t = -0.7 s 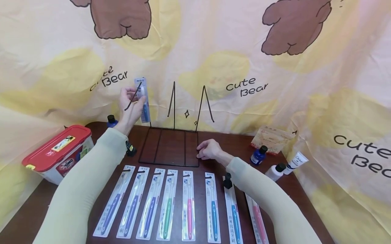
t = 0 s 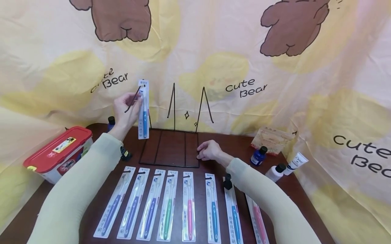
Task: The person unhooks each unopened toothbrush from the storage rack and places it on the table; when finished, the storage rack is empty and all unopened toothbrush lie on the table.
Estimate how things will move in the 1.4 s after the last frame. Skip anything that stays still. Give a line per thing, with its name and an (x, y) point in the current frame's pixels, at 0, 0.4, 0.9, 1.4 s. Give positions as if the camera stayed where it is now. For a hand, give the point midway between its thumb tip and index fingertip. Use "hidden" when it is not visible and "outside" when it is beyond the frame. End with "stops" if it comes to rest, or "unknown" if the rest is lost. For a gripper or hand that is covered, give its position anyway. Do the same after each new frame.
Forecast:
packaged blue toothbrush: (144, 110) (140, 116) (140, 136) (102, 184)
left hand: (144, 96) (143, 100) (146, 122) (117, 162)

